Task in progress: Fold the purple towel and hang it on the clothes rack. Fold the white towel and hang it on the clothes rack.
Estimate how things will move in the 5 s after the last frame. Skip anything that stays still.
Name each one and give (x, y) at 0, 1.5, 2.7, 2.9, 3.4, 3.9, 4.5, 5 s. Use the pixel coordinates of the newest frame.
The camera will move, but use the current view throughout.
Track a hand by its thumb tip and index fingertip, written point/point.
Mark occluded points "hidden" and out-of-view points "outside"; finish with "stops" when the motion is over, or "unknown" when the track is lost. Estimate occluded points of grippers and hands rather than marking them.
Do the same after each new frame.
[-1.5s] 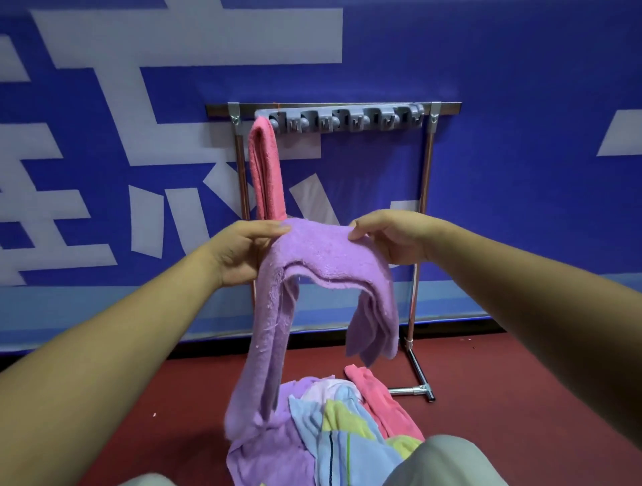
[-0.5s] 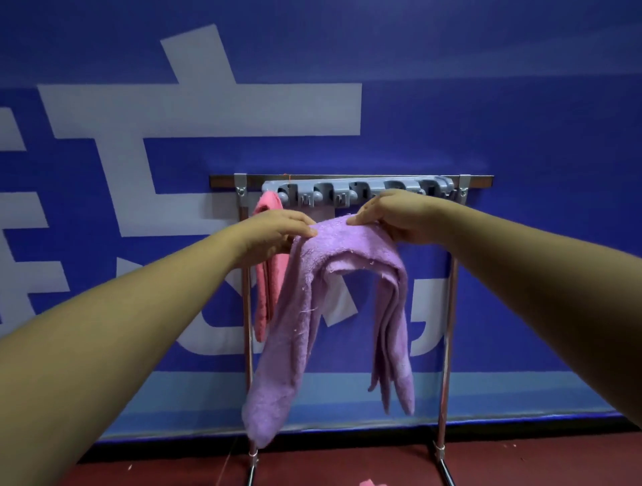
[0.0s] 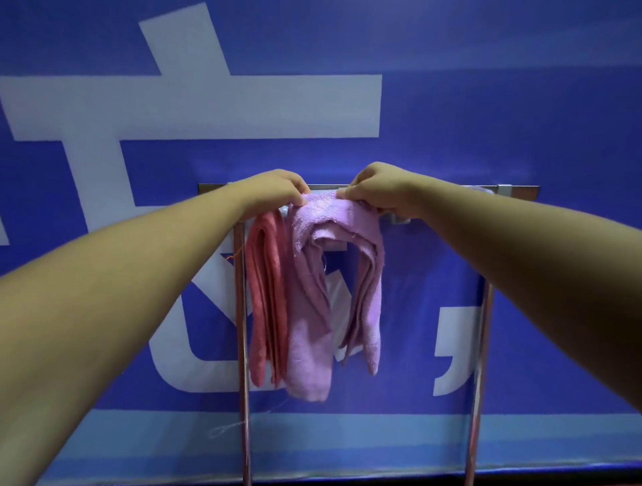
purple towel: (319, 261) (312, 301) (321, 296) (319, 300) stops
left hand: (304, 204)/(310, 201) (314, 233)/(306, 228) (292, 245)/(295, 239) (290, 254)/(294, 250) (291, 357)/(295, 352) outside outside outside
right hand: (339, 194)/(355, 202) (327, 218)/(334, 228) (344, 252)/(341, 257) (343, 243)/(333, 249) (348, 355)/(356, 330) outside outside outside

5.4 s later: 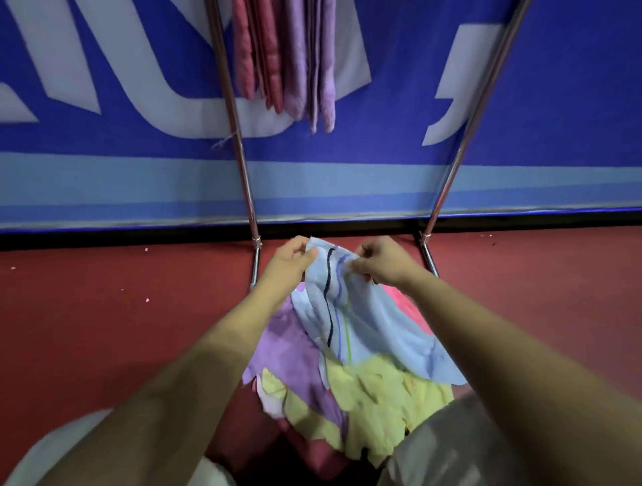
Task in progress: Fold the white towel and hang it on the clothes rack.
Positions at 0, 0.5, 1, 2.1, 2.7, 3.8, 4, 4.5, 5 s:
white striped towel: (371, 321) (324, 374) (343, 336) (317, 318) (315, 349) (341, 361) (385, 370) hidden hidden
left hand: (317, 253)/(321, 253) (307, 272)/(300, 276) (274, 305)/(278, 308) (228, 215)/(231, 204) (294, 248)/(296, 257) (254, 228)/(259, 228) (231, 111)/(237, 107) unknown
right hand: (354, 266)/(359, 269) (306, 279)/(312, 282) (361, 219)/(357, 222) (382, 209)/(377, 214) (328, 239)/(323, 234) (370, 213)/(376, 220) (398, 108)/(409, 118) unknown

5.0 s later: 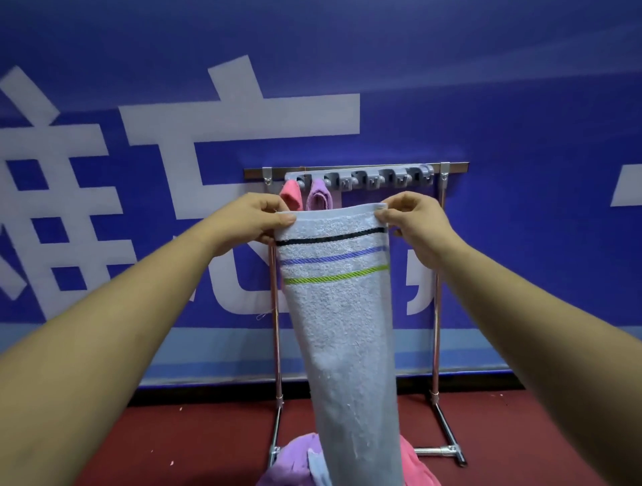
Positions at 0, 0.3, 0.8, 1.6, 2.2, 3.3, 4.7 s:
white striped towel: (346, 346) (343, 354) (335, 354) (325, 355) (323, 354) (333, 343) (341, 286)
left hand: (295, 216)/(291, 225) (310, 240)/(317, 237) (331, 231)/(334, 236) (330, 227)/(327, 225) (325, 241)/(310, 249) (323, 292)/(328, 273) (325, 286)/(332, 292)
right hand: (376, 212)/(380, 209) (373, 225)/(377, 221) (361, 237)/(364, 238) (338, 235)/(339, 227) (343, 234)/(346, 239) (336, 211)/(338, 213) (342, 246)/(354, 255)

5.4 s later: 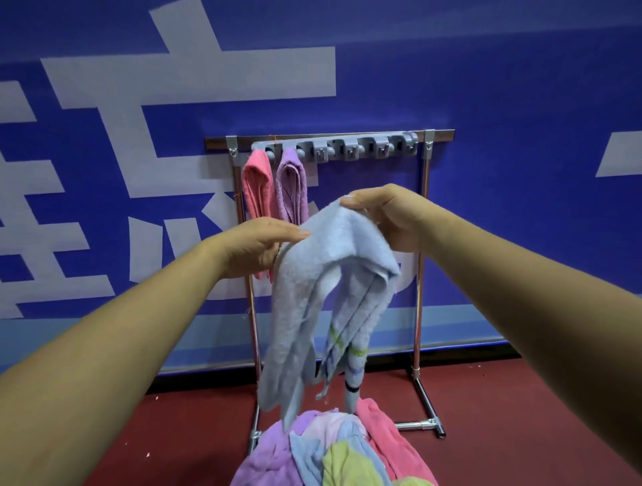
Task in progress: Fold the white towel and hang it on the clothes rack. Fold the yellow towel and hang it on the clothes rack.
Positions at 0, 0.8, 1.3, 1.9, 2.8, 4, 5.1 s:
white striped towel: (331, 256) (342, 181) (323, 198) (326, 226) stops
yellow towel: (349, 466) hidden hidden hidden hidden outside (286, 379)
left hand: (309, 237)/(317, 245) (328, 153)/(321, 153) (309, 146)/(306, 143) (322, 169)/(318, 155) (306, 211)/(306, 202) (318, 450)/(317, 450) (288, 371)/(278, 367)
right hand: (342, 206)/(334, 218) (345, 138)/(348, 144) (332, 138)/(335, 140) (324, 171)/(332, 175) (335, 213)/(338, 207) (353, 457)/(363, 448) (312, 373)/(314, 374)

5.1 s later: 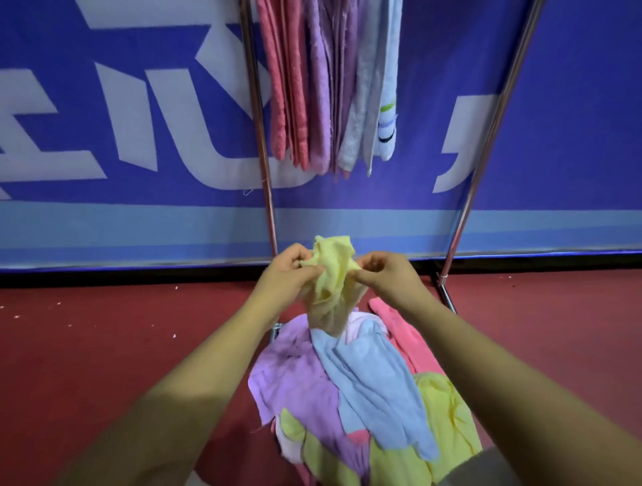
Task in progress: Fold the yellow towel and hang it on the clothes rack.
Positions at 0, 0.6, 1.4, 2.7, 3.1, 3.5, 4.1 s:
yellow towel: (332, 283) (309, 387) (320, 367) (348, 354) (325, 366) (341, 346) (352, 337)
left hand: (323, 271)/(311, 266) (314, 298)/(315, 292) (320, 305)/(318, 307) (309, 276)/(309, 272) (332, 288)/(326, 273) (332, 291)/(334, 297) (267, 313)/(275, 321)
right hand: (352, 275)/(355, 276) (333, 296)/(332, 300) (346, 283)/(349, 288) (354, 300)/(363, 300) (331, 292)/(341, 299) (353, 277)/(362, 291) (402, 246)/(407, 261)

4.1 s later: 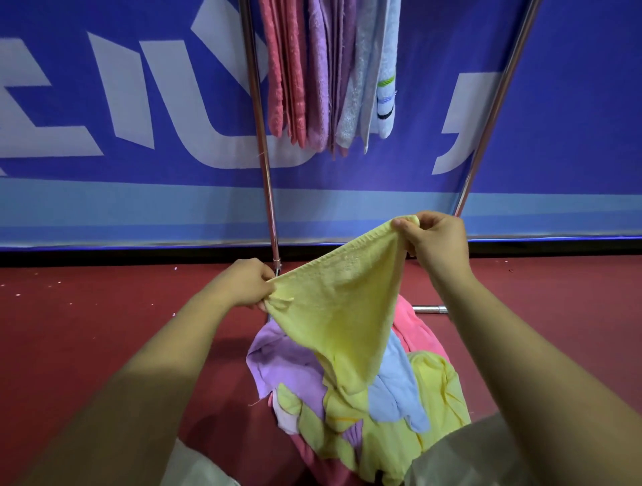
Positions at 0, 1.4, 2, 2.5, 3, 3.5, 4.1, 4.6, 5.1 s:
yellow towel: (346, 311) (323, 346) (336, 320) (340, 248) (358, 156) (357, 186) (392, 205) (370, 209) (364, 207)
left hand: (263, 287)/(271, 295) (311, 262)/(312, 268) (290, 262)/(283, 269) (278, 20)/(272, 36) outside outside outside unknown
right hand: (398, 222)/(402, 236) (329, 283)/(335, 281) (372, 235)/(375, 240) (438, 31)/(457, 25) outside outside outside outside outside

